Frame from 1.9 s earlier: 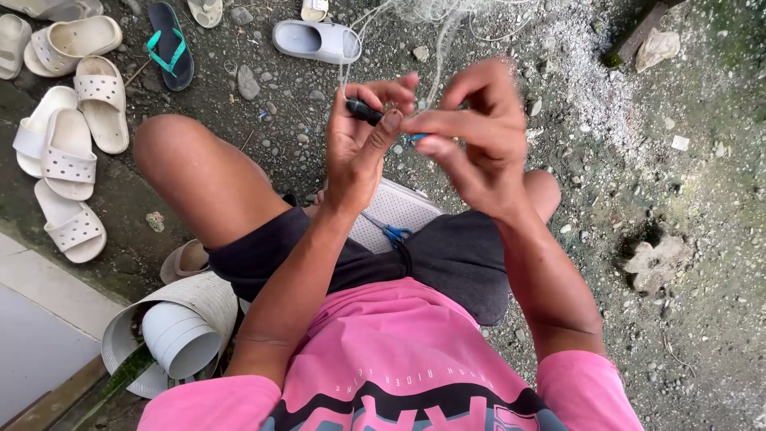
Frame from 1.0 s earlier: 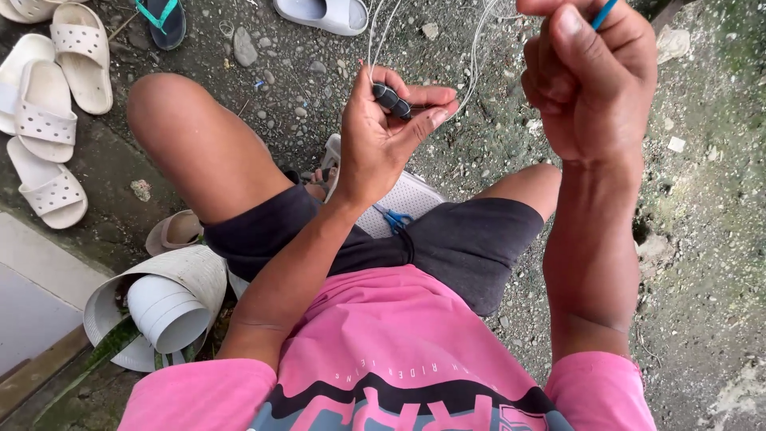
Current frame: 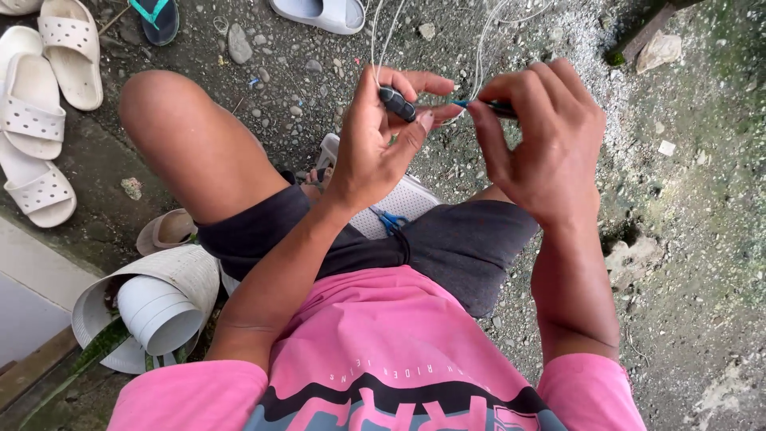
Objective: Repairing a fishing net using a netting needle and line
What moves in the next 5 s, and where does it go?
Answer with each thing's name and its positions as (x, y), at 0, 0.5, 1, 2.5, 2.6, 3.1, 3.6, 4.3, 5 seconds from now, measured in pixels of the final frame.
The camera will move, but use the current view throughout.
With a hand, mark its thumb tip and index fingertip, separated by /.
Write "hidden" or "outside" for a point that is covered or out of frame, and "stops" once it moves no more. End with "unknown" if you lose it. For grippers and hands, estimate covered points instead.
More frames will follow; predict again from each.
blue netting needle: (491, 107) (459, 103) (534, 109) (485, 112) (481, 112) (397, 298) (492, 115) (551, 163) (463, 281)
white fishing net with line and black sinker: (397, 103) (411, 85) (394, 84) (409, 122) (414, 122) (409, 98) (411, 102) (403, 116) (403, 127)
left hand: (429, 112)/(410, 101) (442, 108)/(429, 87) (429, 98)/(409, 81) (453, 132)/(424, 123) (456, 135)/(427, 122) (466, 120)/(427, 101) (438, 114)/(425, 109) (448, 125)/(417, 114) (446, 134)/(419, 126)
right hand: (472, 96)/(486, 103) (445, 110)/(444, 89) (483, 136)/(515, 100) (486, 109)/(485, 106) (484, 115)/(484, 108) (384, 298)/(377, 308) (477, 104)/(484, 107) (504, 185)/(537, 148) (468, 265)/(428, 256)

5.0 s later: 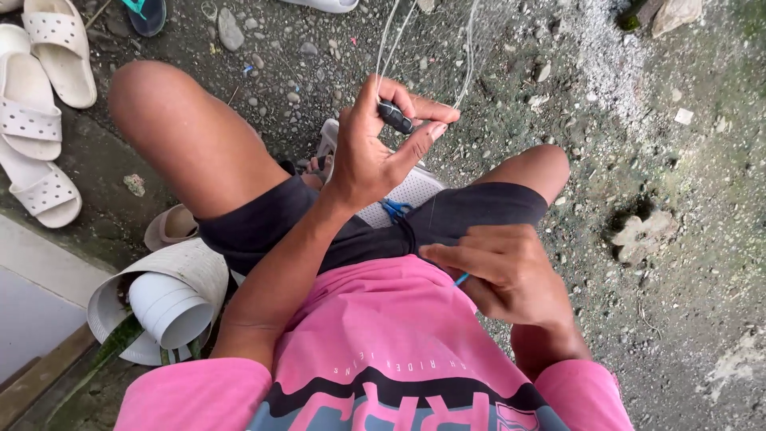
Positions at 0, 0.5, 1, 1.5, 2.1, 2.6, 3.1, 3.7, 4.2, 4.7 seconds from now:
blue netting needle: (464, 277) (553, 296) (516, 130) (482, 104) (439, 100) (435, 139) outside (601, 165) (357, 133) (333, 88)
white fishing net with line and black sinker: (394, 117) (389, 117) (396, 115) (409, 101) (399, 69) (399, 73) (406, 87) (404, 86) (414, 70) (386, 65)
left hand: (440, 123)/(410, 115) (437, 115)/(406, 117) (446, 176)/(405, 114) (416, 132)/(421, 98) (434, 162)/(412, 77) (474, 135)/(413, 70) (472, 107)/(424, 90) (467, 87)/(424, 83) (444, 125)/(430, 61) (389, 56)/(396, 68)
right hand: (469, 259)/(427, 252) (501, 295)/(478, 275) (505, 118)/(502, 120) (483, 102)/(486, 101) (412, 172)/(398, 137) (451, 133)/(459, 116) (760, 186)/(739, 160) (556, 156)/(533, 140) (374, 132)/(365, 96) (364, 204)/(389, 149)

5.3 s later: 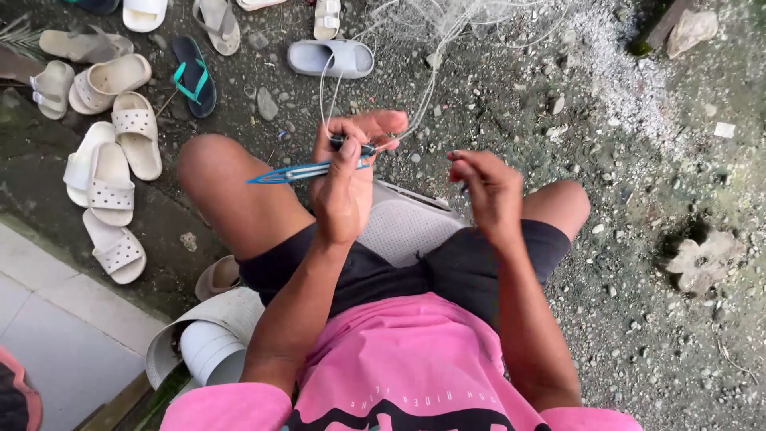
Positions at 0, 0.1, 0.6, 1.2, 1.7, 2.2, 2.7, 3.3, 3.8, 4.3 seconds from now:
blue netting needle: (305, 172) (309, 173) (328, 197) (320, 191) (323, 198) (325, 195) (262, 111) (336, 155) (467, 31) (574, 157)
blue-handled scissors: (462, 180) (477, 177) (459, 153) (468, 151) (440, 135) (438, 135) (418, 220) (410, 233) (403, 243) (403, 243)
white fishing net with line and black sinker: (352, 145) (359, 149) (374, 160) (369, 157) (372, 160) (375, 161) (319, 96) (417, 117) outside (439, 106)
left hand: (351, 142)/(362, 142) (356, 146)/(369, 146) (378, 159)/(389, 159) (368, 155)/(379, 153) (374, 161)/(382, 157) (378, 161)/(385, 157) (306, 84)/(320, 90) (372, 119)/(378, 124) (247, 35)/(253, 36) (264, 54)/(261, 51)
right hand: (454, 164)/(447, 158) (456, 166)/(455, 160) (439, 155)/(438, 149) (435, 150)/(440, 145) (429, 139)/(435, 131) (428, 137)/(435, 124) (408, 197)/(404, 194) (342, 176)/(339, 123) outside (595, 119)/(587, 123)

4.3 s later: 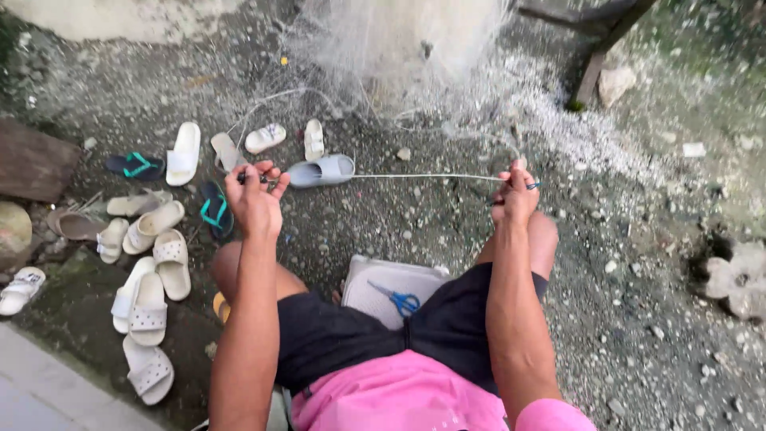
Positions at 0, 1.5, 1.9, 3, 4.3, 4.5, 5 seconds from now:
blue netting needle: (517, 192) hidden (593, 210) (635, 148) (626, 187) (509, 188) (391, 189)
white fishing net with line and black sinker: (383, 176) (429, 37) (392, 168) (383, 149) (329, 148) (256, 178) (295, 187)
left hand: (245, 168)/(243, 166) (74, 81)/(76, 82) (165, 160)/(154, 156) (80, 121)/(77, 117) (123, 161)/(120, 160) (165, 165)/(161, 164) (199, 171)/(195, 166)
right hand: (520, 158)/(516, 163) outside (618, 179)/(614, 177) (658, 129)/(650, 128) (638, 157)/(638, 160) (505, 164)/(496, 165) (376, 161)/(373, 157)

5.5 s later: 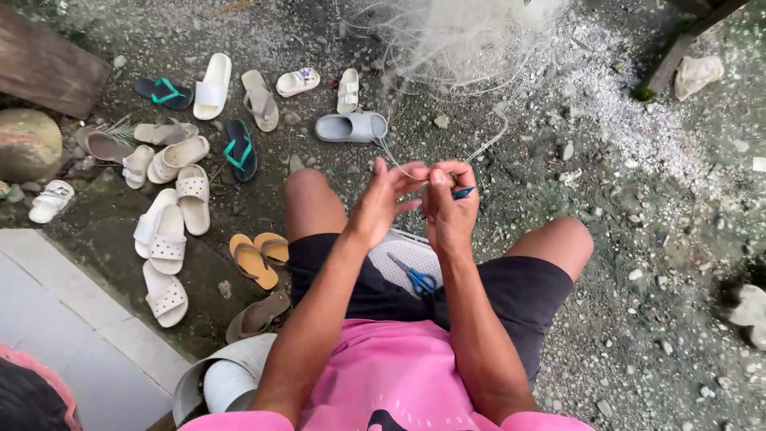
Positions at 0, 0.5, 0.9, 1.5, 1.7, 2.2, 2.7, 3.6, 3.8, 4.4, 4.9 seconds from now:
blue netting needle: (455, 195) (454, 196) (459, 197) (446, 212) (446, 211) (446, 207) (447, 201) (431, 187) (429, 189) (429, 184) (417, 193)
blue-handled scissors: (414, 277) (414, 277) (414, 277) (414, 277) (413, 274) (422, 239) (422, 191) (415, 194) (415, 197) (400, 182) (390, 186)
white fishing net with line and black sinker: (414, 177) (389, 177) (392, 182) (372, 193) (359, 191) (342, 186) (356, 187) (353, 191) (353, 192) (348, 192) (335, 186)
left hand: (375, 154)/(417, 160) (349, 156)/(371, 145) (351, 152)/(369, 166) (388, 194)/(363, 193) (373, 190)/(349, 190) (355, 185)/(327, 181) (367, 187)/(339, 181) (368, 191)/(346, 188) (368, 191)/(347, 190) (360, 192)/(340, 190) (338, 175)/(323, 184)
right hand: (438, 170)/(442, 166) (436, 175)/(448, 176) (431, 183)/(447, 186) (418, 211)/(428, 204) (409, 279)/(425, 249) (420, 233)/(420, 220) (407, 194)/(406, 190) (397, 189)/(399, 186) (396, 187)/(397, 186) (392, 184)/(397, 182) (380, 185)/(385, 187)

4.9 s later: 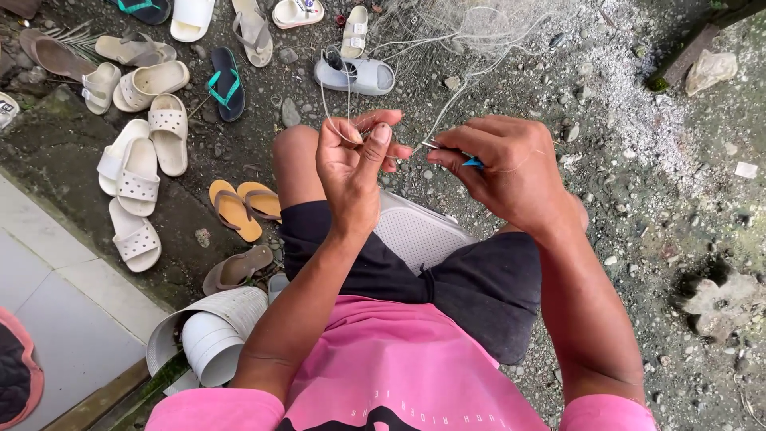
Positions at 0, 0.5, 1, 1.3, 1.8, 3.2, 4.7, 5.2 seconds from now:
blue netting needle: (474, 163) (459, 161) (474, 159) (482, 158) (477, 146) (473, 157) (509, 135) (493, 179)
blue-handled scissors: (443, 151) (432, 145) (428, 146) (449, 184) (449, 186) (447, 184) (463, 162) (459, 192)
white fishing net with line and black sinker: (373, 142) (379, 153) (374, 151) (381, 151) (390, 157) (391, 134) (423, 123) (425, 148)
left hand: (381, 130)/(359, 139) (402, 140)/(374, 150) (396, 141)/(374, 151) (404, 136)/(383, 149) (412, 146)/(392, 156) (390, 130)/(376, 127) (380, 115)/(381, 113) (390, 119)/(389, 117)
right hand: (432, 148)/(437, 152) (421, 146)/(430, 145) (431, 146)/(437, 149) (424, 162)/(429, 163) (425, 156)/(432, 169) (420, 157)/(427, 154) (490, 120)/(478, 129) (478, 160)/(467, 168)

